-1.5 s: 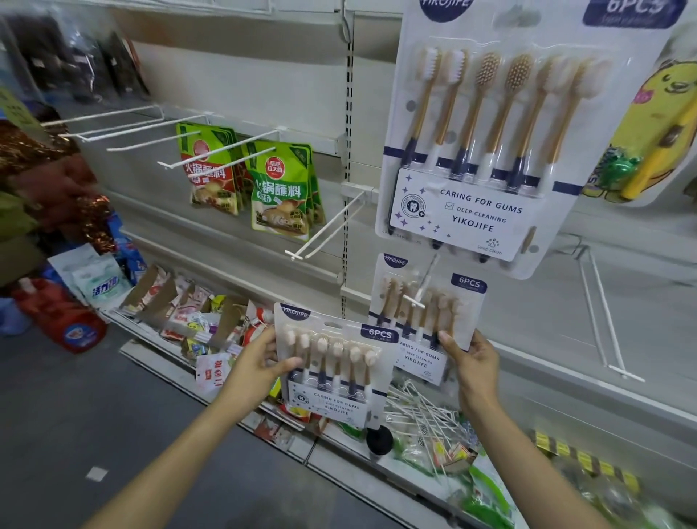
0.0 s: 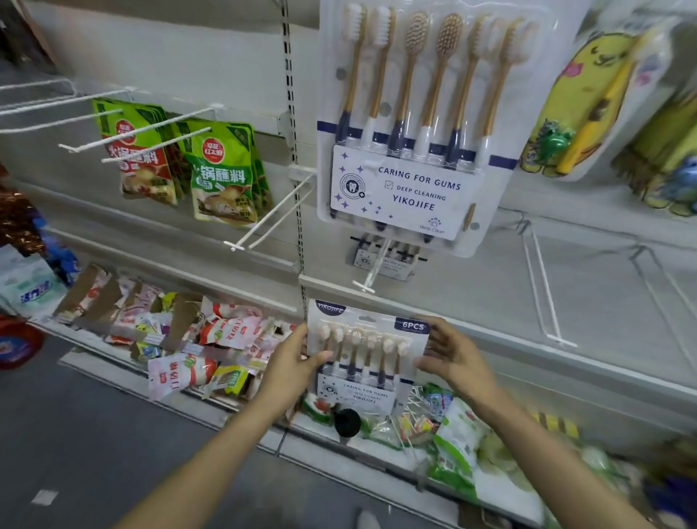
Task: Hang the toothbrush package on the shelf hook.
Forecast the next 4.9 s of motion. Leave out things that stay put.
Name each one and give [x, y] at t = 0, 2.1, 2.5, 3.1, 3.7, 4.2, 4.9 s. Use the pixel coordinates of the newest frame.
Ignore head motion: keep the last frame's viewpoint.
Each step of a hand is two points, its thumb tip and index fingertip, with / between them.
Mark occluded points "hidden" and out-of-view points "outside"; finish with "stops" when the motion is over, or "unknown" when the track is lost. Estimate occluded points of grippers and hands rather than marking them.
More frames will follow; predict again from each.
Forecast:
white six-pack of toothbrushes: [365, 358] [376, 289] [381, 283] [387, 274] [396, 258] [396, 258] hidden
left hand: [333, 351]/[329, 329] [344, 323]/[344, 303] [352, 288]/[353, 275] [356, 284]/[341, 267] [374, 322]/[376, 288] [537, 433]/[548, 392] outside
right hand: [418, 368]/[411, 327] [412, 281]/[415, 266] [430, 251]/[431, 241] [433, 259]/[434, 259] [447, 337]/[455, 307] [619, 491]/[638, 446] outside

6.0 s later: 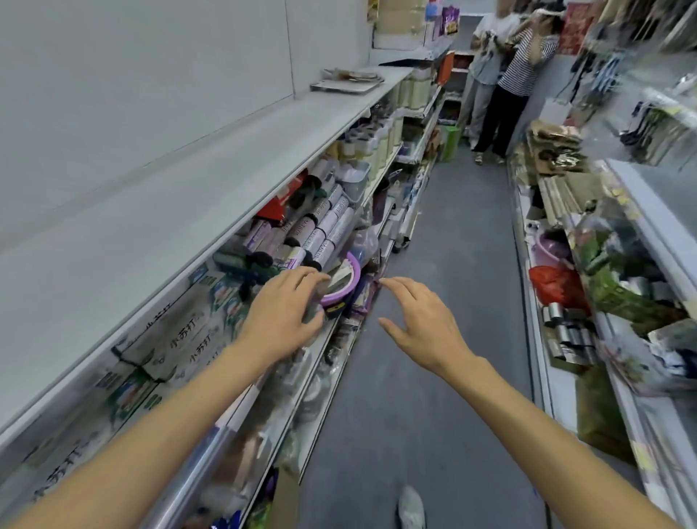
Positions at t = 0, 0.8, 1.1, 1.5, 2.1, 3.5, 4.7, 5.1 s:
white six-pack of toothbrushes: [348, 77] [348, 77] [348, 77] [348, 77] [348, 77] [338, 80] [357, 206] [360, 312]
white six-pack of toothbrushes: [342, 86] [342, 86] [342, 86] [342, 86] [342, 86] [338, 82] [463, 237] [475, 327]
left hand: [318, 312]/[323, 281] [392, 167]/[393, 150] [397, 141]/[396, 128] [388, 104]/[387, 92] [347, 81]/[333, 83] [343, 77]/[327, 67] [476, 245]/[485, 249] [488, 335]/[507, 366]
right hand: [382, 320]/[384, 280] [433, 172]/[429, 153] [432, 148]/[429, 131] [424, 111]/[422, 96] [389, 76]/[381, 65] [358, 65]/[356, 63] [385, 161]/[375, 162] [367, 251]/[364, 249]

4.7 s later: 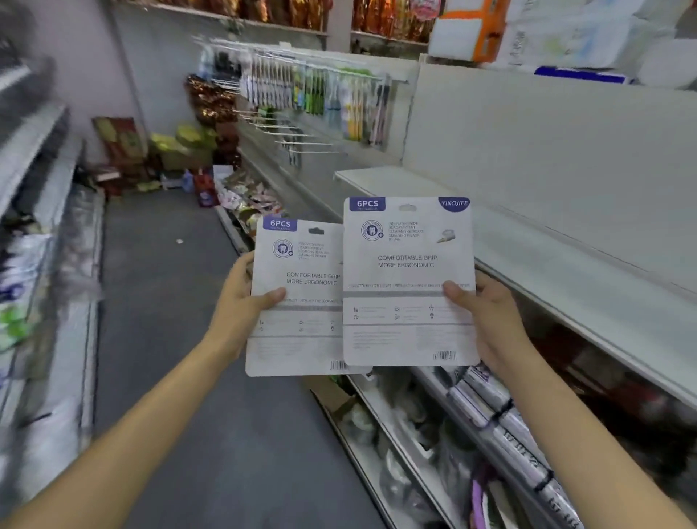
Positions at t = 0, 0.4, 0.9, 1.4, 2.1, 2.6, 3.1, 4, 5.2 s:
white six-pack of toothbrushes: [409, 281] [322, 261] [289, 219] [252, 185] [218, 159] [210, 141] [213, 136] [236, 142] [259, 142]
white six-pack of toothbrushes: [303, 297] [253, 279] [249, 221] [214, 186] [163, 156] [166, 143] [173, 138] [202, 138] [215, 146]
left hand: [286, 295]/[271, 258] [243, 276]/[227, 248] [241, 215]/[222, 197] [213, 187]/[194, 163] [152, 155]/[138, 139] [154, 143]/[148, 134] [162, 138]/[162, 134] [195, 131]/[202, 135] [208, 140]/[215, 142]
right hand: [445, 288]/[440, 273] [346, 251]/[344, 242] [302, 212]/[298, 200] [214, 180]/[243, 178] [223, 150]/[218, 151] [218, 131]/[215, 134] [221, 127]/[217, 130] [239, 141]/[239, 140] [260, 142]/[261, 143]

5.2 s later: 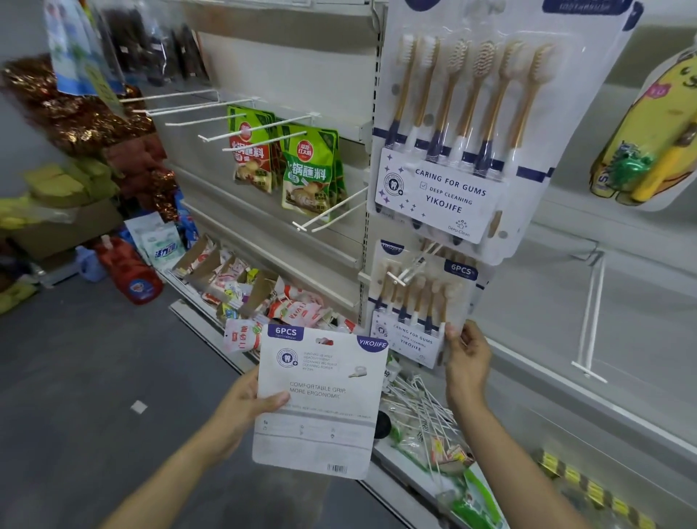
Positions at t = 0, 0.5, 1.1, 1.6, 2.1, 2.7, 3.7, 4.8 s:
white six-pack of toothbrushes: [419, 307] [446, 282] [440, 270] stops
white six-pack of toothbrushes: [319, 400] [354, 382] [375, 358] [373, 357] [376, 376] [378, 374] [386, 325] [405, 313]
left hand: [294, 397]/[296, 369] [330, 381]/[324, 357] [356, 354]/[347, 333] [347, 352]/[353, 325] [367, 374]/[380, 357] [355, 382]/[358, 333] [350, 344]/[349, 330] [367, 327]/[374, 316]
right hand: [449, 324]/[445, 320] [478, 286]/[473, 291] [486, 303]/[495, 296] [421, 349]/[439, 327] [363, 351]/[431, 338] [394, 365]/[395, 350] [415, 326]/[423, 311] [427, 306]/[448, 294]

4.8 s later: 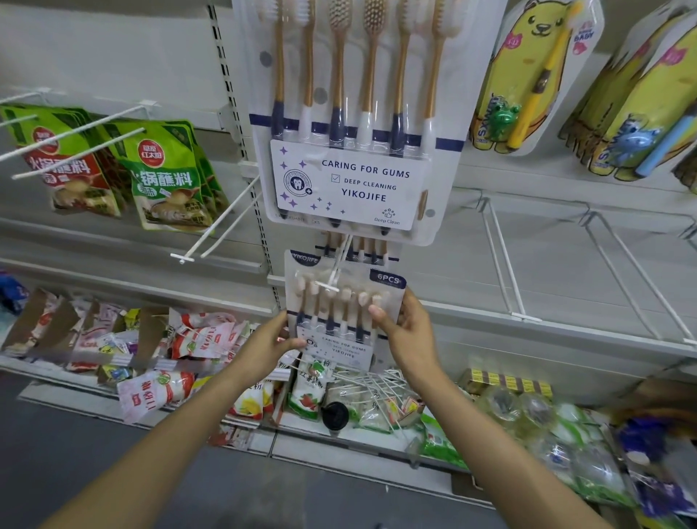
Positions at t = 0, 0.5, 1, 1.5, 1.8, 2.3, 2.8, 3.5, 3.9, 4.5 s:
white six-pack of toothbrushes: [342, 314] [352, 286] [352, 278] [351, 272] [356, 261] [356, 261] [356, 261] hidden hidden hidden
left hand: [305, 340]/[308, 326] [318, 310]/[317, 299] unknown
right hand: [366, 302]/[379, 280] [378, 272]/[385, 258] unknown

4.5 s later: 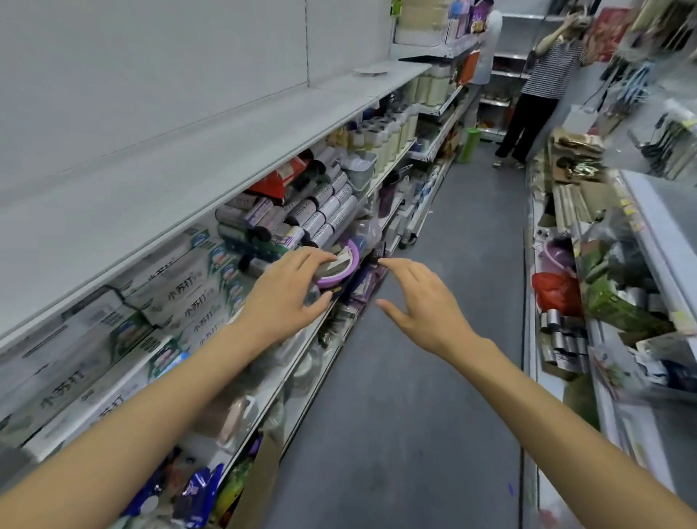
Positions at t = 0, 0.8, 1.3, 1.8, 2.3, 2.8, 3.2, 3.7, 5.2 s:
blue child's toothbrush in yellow bear package: [371, 71] [371, 71] [371, 71] [371, 71] [371, 71] [367, 71] [382, 54] [384, 57] [415, 269]
left hand: [327, 294]/[331, 260] [422, 176]/[419, 161] [409, 143]/[408, 130] [406, 100]/[403, 90] [394, 79]/[388, 73] [381, 75]/[377, 75] [389, 72]/[377, 64] [396, 72]/[386, 70] [434, 290]/[423, 287]
right hand: [378, 301]/[382, 262] [447, 182]/[444, 162] [430, 144]/[428, 129] [424, 105]/[423, 93] [404, 71]/[399, 61] [380, 69]/[375, 70] [393, 47]/[391, 52] [399, 49]/[399, 46] [422, 233]/[413, 234]

